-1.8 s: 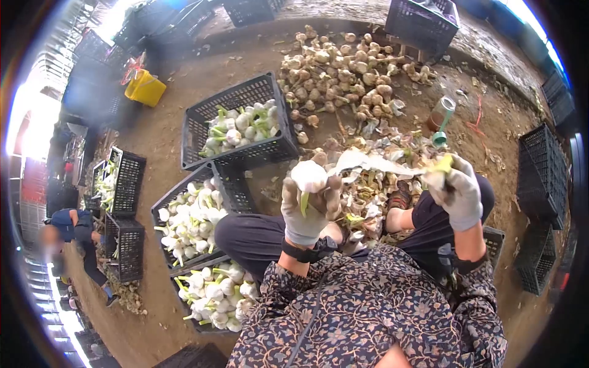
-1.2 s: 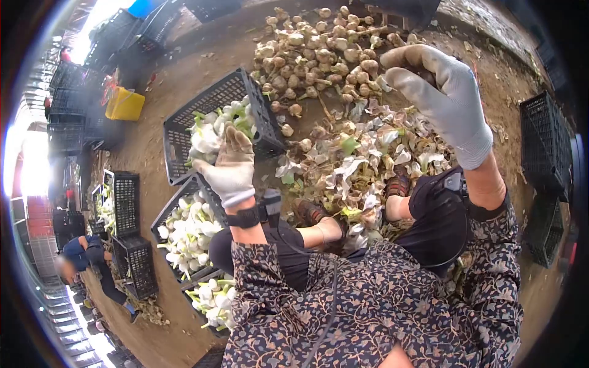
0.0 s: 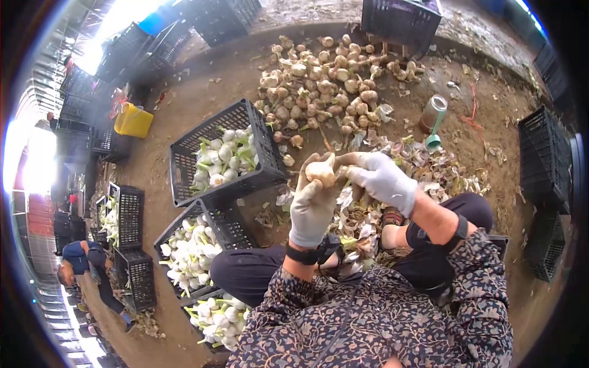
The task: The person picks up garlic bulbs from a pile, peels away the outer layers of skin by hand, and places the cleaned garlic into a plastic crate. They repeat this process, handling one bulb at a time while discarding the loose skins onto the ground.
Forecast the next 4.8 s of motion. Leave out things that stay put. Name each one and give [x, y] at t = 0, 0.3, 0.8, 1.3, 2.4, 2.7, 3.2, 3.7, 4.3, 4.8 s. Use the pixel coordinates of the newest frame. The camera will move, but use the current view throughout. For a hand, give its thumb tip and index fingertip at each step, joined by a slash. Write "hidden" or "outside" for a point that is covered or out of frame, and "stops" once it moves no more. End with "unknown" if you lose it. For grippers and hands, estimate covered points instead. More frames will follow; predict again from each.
garlic bulb with short stem: [320, 172] [329, 198] [329, 217] [375, 228] [341, 221] [326, 230] [329, 247] [331, 247] [328, 249] [336, 259]
left hand: [316, 184]/[316, 155] [338, 214]/[325, 179] [342, 224]/[318, 199] [387, 234]/[384, 218] [327, 229]/[341, 203] [300, 228]/[324, 208] [315, 245]/[334, 218] [312, 238]/[335, 224] [310, 241]/[332, 228] [319, 259]/[333, 235]
right hand: [346, 170]/[335, 167] [348, 194]/[336, 190] [375, 228]/[350, 214] [381, 219]/[375, 210] [362, 211]/[363, 206] [369, 217]/[366, 196] [347, 236]/[350, 234] [347, 250]/[342, 240] [345, 256]/[341, 244] [350, 226]/[350, 223]

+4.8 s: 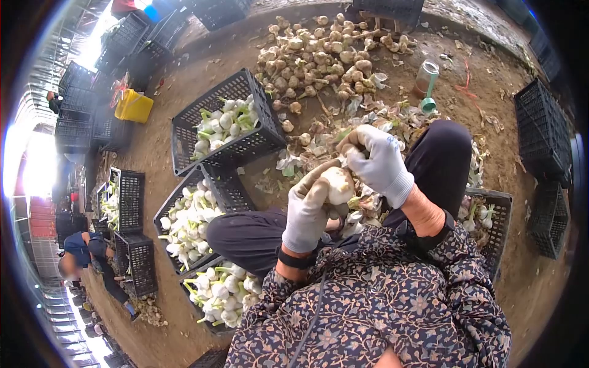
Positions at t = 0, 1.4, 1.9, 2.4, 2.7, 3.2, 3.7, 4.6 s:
garlic bulb with short stem: [337, 185] [301, 202] [302, 199] [311, 212] [317, 184] [313, 183] [315, 189] [308, 173]
left hand: [319, 178]/[333, 161] [288, 200]/[280, 195] [299, 210]/[292, 206] [301, 193]/[291, 186] [303, 185]/[307, 163] [322, 192]/[303, 172] [326, 196]/[306, 178] [305, 184]/[299, 161]
right hand: [348, 149]/[348, 147] [301, 213]/[293, 189] [306, 207]/[295, 189] [322, 228]/[299, 194] [324, 200]/[312, 165] [327, 184]/[321, 173] [327, 186]/[328, 180] [323, 173]/[318, 164]

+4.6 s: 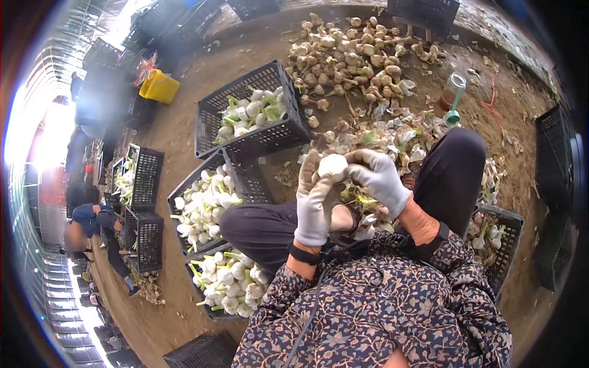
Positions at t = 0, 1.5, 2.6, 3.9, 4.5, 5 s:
garlic bulb with short stem: [332, 167] [323, 175] [348, 180] hidden hidden hidden
garlic bulb with long green stem: [329, 136] [329, 136] [329, 136] [329, 136] [339, 118] [338, 142]
left hand: [328, 177]/[325, 155] [333, 184]/[315, 162] [339, 177]/[347, 161] [278, 104]/[284, 103] [339, 119]/[334, 106] [344, 151]/[331, 122]
right hand: [347, 169]/[343, 160] [346, 177]/[343, 168] [358, 170]/[359, 166] [379, 71]/[371, 64] [389, 73]/[379, 57] [345, 132]/[339, 139]

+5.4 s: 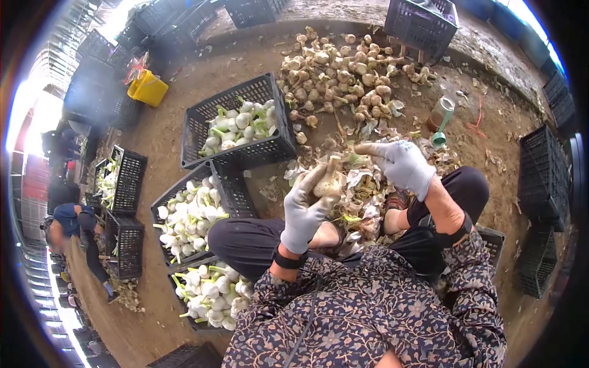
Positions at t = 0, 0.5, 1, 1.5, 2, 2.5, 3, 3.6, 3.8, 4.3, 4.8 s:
garlic bulb with long green stem: [329, 187] [340, 190] [341, 192] [344, 190] [333, 188] [336, 182] [337, 192] [322, 184] [350, 187] [347, 186] [344, 185]
left hand: [337, 195]/[325, 164] [350, 201]/[337, 176] [347, 199]/[338, 177] [341, 190]/[344, 173] [314, 176]/[343, 178] [334, 191]/[321, 172] [326, 177]/[342, 175] [329, 189]/[337, 177] [330, 184]/[338, 181] [363, 206]/[366, 204] [324, 180]/[329, 172]
right hand: [370, 167]/[356, 155] [353, 177]/[348, 173] [353, 180]/[346, 177] [360, 181]/[355, 183] [360, 188]/[359, 184] [352, 182]/[349, 181] [355, 185]/[354, 183] [343, 202]/[339, 185] [349, 187]/[345, 181] [369, 167]/[366, 155] [348, 188]/[341, 167]

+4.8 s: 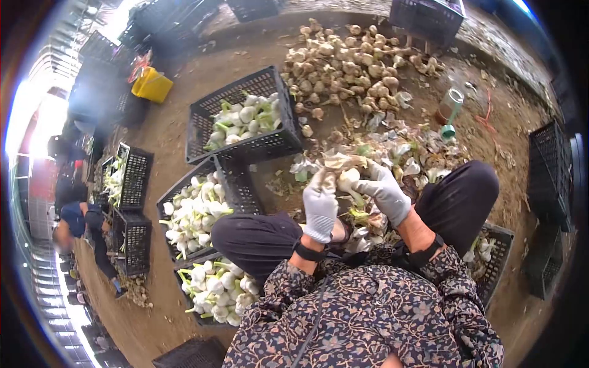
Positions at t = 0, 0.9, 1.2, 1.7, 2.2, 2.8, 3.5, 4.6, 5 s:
garlic bulb with long green stem: [349, 180] [359, 161] [351, 162] [340, 177] [340, 181] [340, 189] hidden [335, 215] [340, 217]
pinkish garlic bulb: hidden hidden hidden hidden hidden [345, 163] [314, 184] [336, 190] [344, 178]
left hand: [329, 175]/[334, 167] [341, 192]/[338, 183] [352, 170]/[343, 151] [339, 162]/[341, 158] [345, 141]/[345, 130] [351, 170]/[346, 153] [324, 187]/[310, 174] [326, 186]/[340, 173] [341, 189]/[336, 167]
right hand: [353, 184]/[346, 162] [371, 170]/[361, 151] [364, 163]/[361, 156] [379, 159]/[376, 156] [381, 156]/[380, 148] [362, 166]/[351, 157] [380, 188]/[370, 174] [352, 192]/[346, 195] [361, 183]/[362, 179]

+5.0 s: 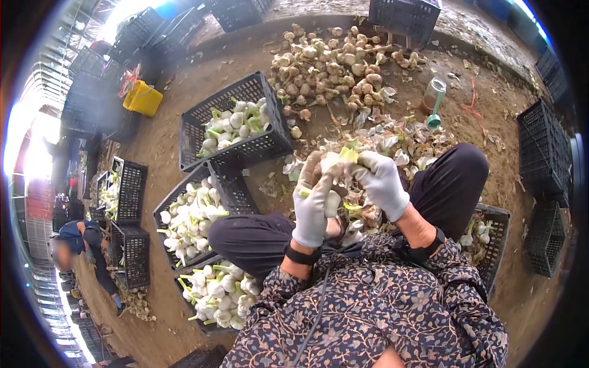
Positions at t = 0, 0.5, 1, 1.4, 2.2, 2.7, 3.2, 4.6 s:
garlic bulb with long green stem: [331, 202] [329, 207] hidden hidden [271, 199] hidden hidden hidden
pinkish garlic bulb: [331, 165] [335, 182] [331, 187] [332, 186] [267, 174] hidden hidden hidden
left hand: [329, 174]/[324, 156] [313, 179]/[330, 164] [333, 196]/[320, 178] [337, 196]/[330, 188] [265, 181]/[264, 174] [198, 173]/[204, 166] [359, 149]/[352, 137] [345, 180]/[332, 151]
right hand: [348, 168]/[349, 165] [352, 176]/[348, 183] [366, 174]/[362, 145] [342, 191]/[348, 187] [322, 192]/[329, 184] [358, 93]/[355, 96] [391, 84]/[387, 80] [348, 167]/[343, 170]

